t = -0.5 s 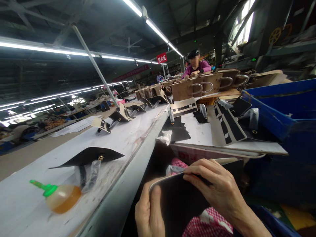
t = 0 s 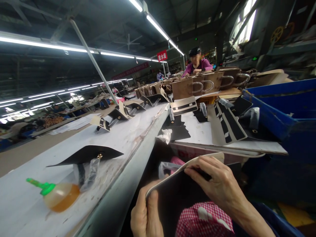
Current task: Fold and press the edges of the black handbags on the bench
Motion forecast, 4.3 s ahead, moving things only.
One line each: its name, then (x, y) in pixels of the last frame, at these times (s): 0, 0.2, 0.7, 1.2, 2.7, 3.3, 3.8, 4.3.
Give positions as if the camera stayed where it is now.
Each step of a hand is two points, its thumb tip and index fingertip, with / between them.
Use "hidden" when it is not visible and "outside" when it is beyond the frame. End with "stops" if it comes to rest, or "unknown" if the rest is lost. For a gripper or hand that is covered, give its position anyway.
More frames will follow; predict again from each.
black handbag panel with wrapped handle: (188, 192) (189, 194) (193, 198) (195, 196) (194, 183) (201, 184) (201, 182) (203, 185)
left hand: (154, 186)/(163, 183) (158, 188)/(166, 184) (159, 186)/(161, 179) (163, 180)/(168, 171) (165, 180)/(172, 186) (179, 178)/(188, 184) (176, 168)/(182, 159) (184, 168)/(189, 158)
right hand: (187, 166)/(188, 171) (187, 166)/(190, 171) (187, 165)/(179, 170) (172, 175)/(172, 180) (212, 154)/(215, 159) (213, 148)/(216, 156) (209, 147)/(210, 154) (204, 156)/(209, 163)

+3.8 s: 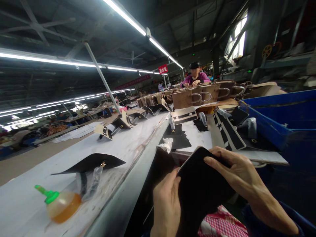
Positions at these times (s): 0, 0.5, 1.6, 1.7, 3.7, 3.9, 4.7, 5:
black handbag panel with wrapped handle: (200, 190) (201, 192) (204, 200) (202, 200) (145, 191) (167, 194) (203, 168) (294, 86)
left hand: (177, 176)/(182, 168) (184, 176)/(188, 166) (191, 169)/(198, 172) (186, 167)/(192, 172) unknown
right hand: (205, 155)/(207, 163) (201, 163)/(206, 171) (205, 175)/(208, 184) (215, 176)/(209, 183) (207, 155)/(210, 165) (167, 187)/(163, 169) (245, 144)/(239, 146) (252, 103)/(247, 103)

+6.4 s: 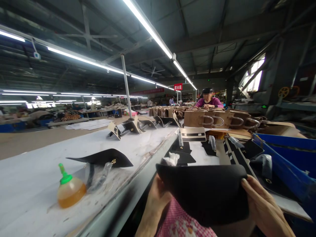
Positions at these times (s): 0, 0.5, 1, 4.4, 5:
black handbag panel with wrapped handle: (105, 158) (105, 158) (91, 160) (202, 231) (194, 230)
black lining sheet: (205, 192) (187, 207) (194, 215) outside outside
left hand: (170, 188)/(167, 173) (151, 169)/(137, 166) (118, 152)/(105, 151) unknown
right hand: (239, 178)/(234, 172) (194, 202)/(194, 192) (199, 199)/(202, 206) (204, 205)/(201, 202) (201, 198)/(193, 194)

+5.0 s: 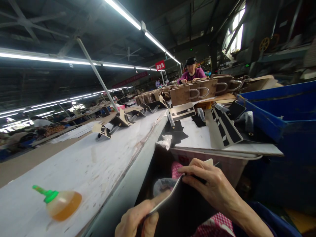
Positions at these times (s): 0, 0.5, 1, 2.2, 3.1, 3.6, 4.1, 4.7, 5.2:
black handbag panel with wrapped handle: (183, 201) (185, 192) (178, 183) (189, 190) (197, 190) (198, 190) (194, 193) (198, 194) (197, 200)
black lining sheet: (187, 207) (187, 197) (179, 190) (193, 192) (202, 192) (202, 194) (199, 196) (203, 198) (202, 203)
right hand: (183, 173)/(177, 171) (179, 173)/(176, 180) (188, 170)/(187, 166) (204, 155)/(207, 160) (214, 157)/(216, 165) (213, 164)/(219, 172) (201, 169)/(204, 171) (208, 166)/(215, 178) (201, 172)/(208, 184)

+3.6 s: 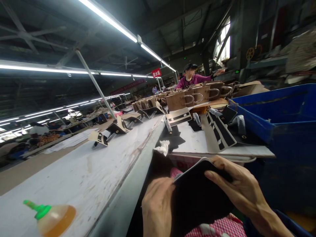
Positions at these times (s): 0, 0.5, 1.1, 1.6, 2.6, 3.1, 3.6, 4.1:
black handbag panel with wrapped handle: (193, 196) (188, 199) (192, 200) (190, 206) (160, 204) (161, 201) (173, 206) (164, 203)
black lining sheet: (197, 199) (193, 202) (197, 204) (196, 208) hidden hidden hidden hidden
left hand: (170, 185)/(177, 180) (173, 187)/(176, 182) (178, 188)/(182, 185) (186, 181)/(194, 180) (131, 192)/(143, 169) (135, 182)/(133, 185) (130, 179)/(130, 190) (127, 175)/(126, 186)
right hand: (205, 169)/(211, 176) (194, 175)/(197, 176) (200, 171)/(207, 182) (193, 177)/(201, 189) (166, 182)/(169, 187) (153, 183)/(162, 182) (179, 162)/(190, 173) (173, 175)/(179, 176)

